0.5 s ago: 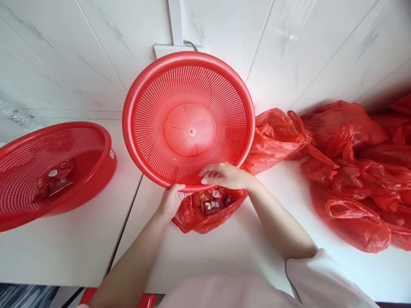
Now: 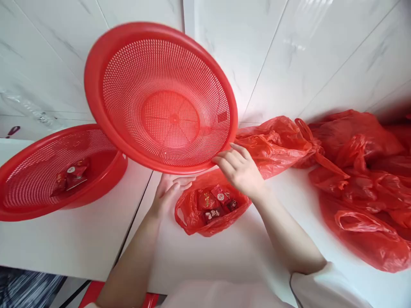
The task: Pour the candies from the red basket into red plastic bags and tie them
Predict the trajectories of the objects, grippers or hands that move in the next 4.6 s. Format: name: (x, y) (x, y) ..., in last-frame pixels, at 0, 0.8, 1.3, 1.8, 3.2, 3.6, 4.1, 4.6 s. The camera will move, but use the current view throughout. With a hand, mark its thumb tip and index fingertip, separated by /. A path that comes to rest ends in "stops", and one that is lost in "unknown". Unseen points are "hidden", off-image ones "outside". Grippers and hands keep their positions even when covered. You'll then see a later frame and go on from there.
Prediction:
red perforated plastic basket: (164, 103) (190, 140) (69, 158) (1, 237) (43, 190) stops
red perforated plastic basket: (63, 171) (63, 171) (119, 158) (175, 145) (186, 138) stops
red plastic bag of candies: (211, 205) (211, 205) (211, 205) (211, 205) (218, 206) (264, 229) (262, 234) (233, 199)
left hand: (182, 183)/(186, 166) (152, 171)/(149, 163) unknown
right hand: (222, 165)/(214, 165) (210, 168)/(205, 166) (203, 191)/(192, 193) (118, 220)/(107, 226) (251, 181)/(246, 171) (347, 132)/(354, 127) (242, 189)/(234, 180) (251, 164)/(260, 155)

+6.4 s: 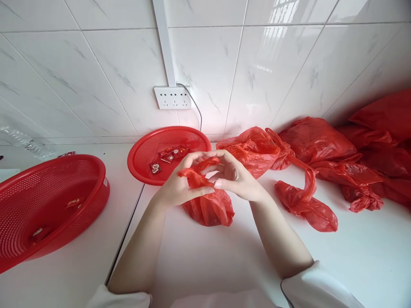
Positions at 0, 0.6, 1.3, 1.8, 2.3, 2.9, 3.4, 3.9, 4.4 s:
red plastic bag of candies: (209, 201) (207, 197) (199, 202) (198, 197) (210, 201) (212, 190) (227, 201) (278, 208) (357, 196)
left hand: (213, 190)/(207, 153) (201, 166)/(201, 171) (207, 172)/(212, 175) (186, 174)/(199, 171) (197, 174)/(199, 174) (183, 177)/(188, 184) (199, 196)/(202, 175) (199, 192)/(201, 177) (199, 191)/(202, 179)
right hand: (213, 186)/(206, 157) (226, 159)/(225, 159) (226, 185)/(225, 188) (207, 170)/(197, 158) (211, 180)/(210, 183) (241, 160)/(236, 172) (206, 192)/(207, 173) (277, 192)/(266, 191) (313, 161)/(301, 155)

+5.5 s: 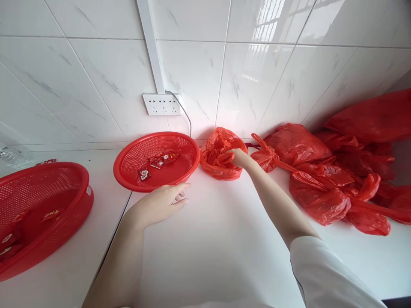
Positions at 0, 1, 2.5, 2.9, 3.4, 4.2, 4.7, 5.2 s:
thin red plastic bag: (222, 156) (242, 141) (169, 176) (185, 178) (209, 187) (200, 204) (193, 211) (198, 220)
magenta ribbon: hidden (237, 165) (270, 130) hidden hidden (254, 152) stops
left hand: (188, 199)/(191, 185) (193, 195)/(195, 184) (165, 160)/(163, 165) (178, 163)/(178, 161) (177, 177)/(170, 162) (195, 210)/(190, 204) (167, 212)/(167, 215) (175, 244)/(185, 217)
right hand: (226, 155)/(227, 157) (266, 125)/(268, 131) (314, 92)/(311, 91) (235, 162)/(229, 159) (240, 159)/(238, 154) (221, 190)/(216, 190) (208, 206)/(206, 198) unknown

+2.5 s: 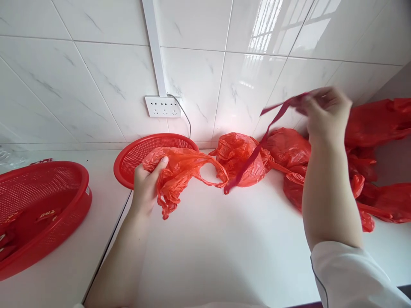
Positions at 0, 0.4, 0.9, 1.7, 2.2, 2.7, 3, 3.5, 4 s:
thin red plastic bag: (175, 173) (188, 175) (210, 184) (200, 203) (193, 210) (198, 219) (198, 219) (198, 212) (199, 213)
magenta ribbon: (266, 133) hidden hidden (251, 154) stops
left hand: (170, 158)/(168, 163) (182, 162)/(181, 160) (180, 175)/(173, 162) (195, 209)/(191, 204) (168, 211)/(167, 215) (175, 242)/(185, 216) (190, 220)/(191, 217) (181, 225)/(191, 208) (183, 210)/(185, 196)
right hand: (305, 99)/(302, 98) (235, 162)/(229, 159) (240, 158)/(238, 154) (222, 187)/(217, 187) (208, 205)/(206, 198) unknown

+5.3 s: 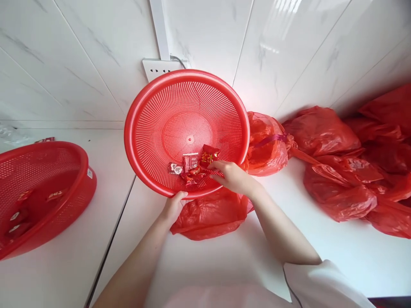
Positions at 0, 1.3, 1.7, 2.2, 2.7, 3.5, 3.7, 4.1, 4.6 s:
red perforated plastic basket: (187, 135) (194, 134) (197, 135) (191, 132) (176, 130) (194, 135) (196, 135) (196, 134) (189, 131)
red candy packet with round logo: (200, 174) (208, 208) stops
dark red candy packet: (189, 178) (190, 177) (192, 176) (199, 173) (213, 197) (213, 203) stops
small orange-red candy: hidden hidden hidden hidden (188, 170) (202, 179) (203, 176) (200, 176) (203, 173)
right hand: (211, 177)/(206, 171) (192, 191)/(187, 179) (197, 183)/(190, 176) (200, 175)/(197, 168) (210, 190)/(208, 190) (202, 188)/(196, 187) (201, 179)/(198, 180) (202, 182)/(199, 179) (204, 179)/(201, 175)

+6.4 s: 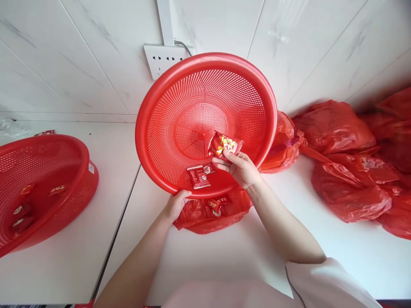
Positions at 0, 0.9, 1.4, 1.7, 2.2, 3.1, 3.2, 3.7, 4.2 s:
red perforated plastic basket: (205, 127) (173, 114) (193, 118) (196, 122) (190, 120) (183, 119) (184, 118) (193, 121) (170, 118)
red candy packet with gold print: (225, 146) (208, 197) (206, 205) stops
red and white candy packet: (198, 177) (198, 177) (198, 177) (200, 182) (220, 159) (221, 206) (230, 207) stops
small dark candy with white emblem: (207, 169) (207, 169) (207, 169) (207, 169) (207, 169) (207, 169) (207, 169) (206, 180) (201, 204)
left hand: (192, 190)/(200, 183) (179, 183)/(186, 175) (190, 189)/(199, 179) (190, 190)/(198, 180) (187, 188)/(197, 180) (187, 187)/(195, 179) (188, 187)/(196, 179) (189, 188)/(197, 180) (180, 183)/(190, 177)
right hand: (225, 151)/(221, 152) (213, 199)/(211, 195) (204, 185)/(205, 182) (203, 189)/(197, 185) (216, 164)/(211, 163) (228, 193)/(229, 195) (221, 180)/(221, 183) (205, 186)/(200, 185) (208, 202)/(206, 201)

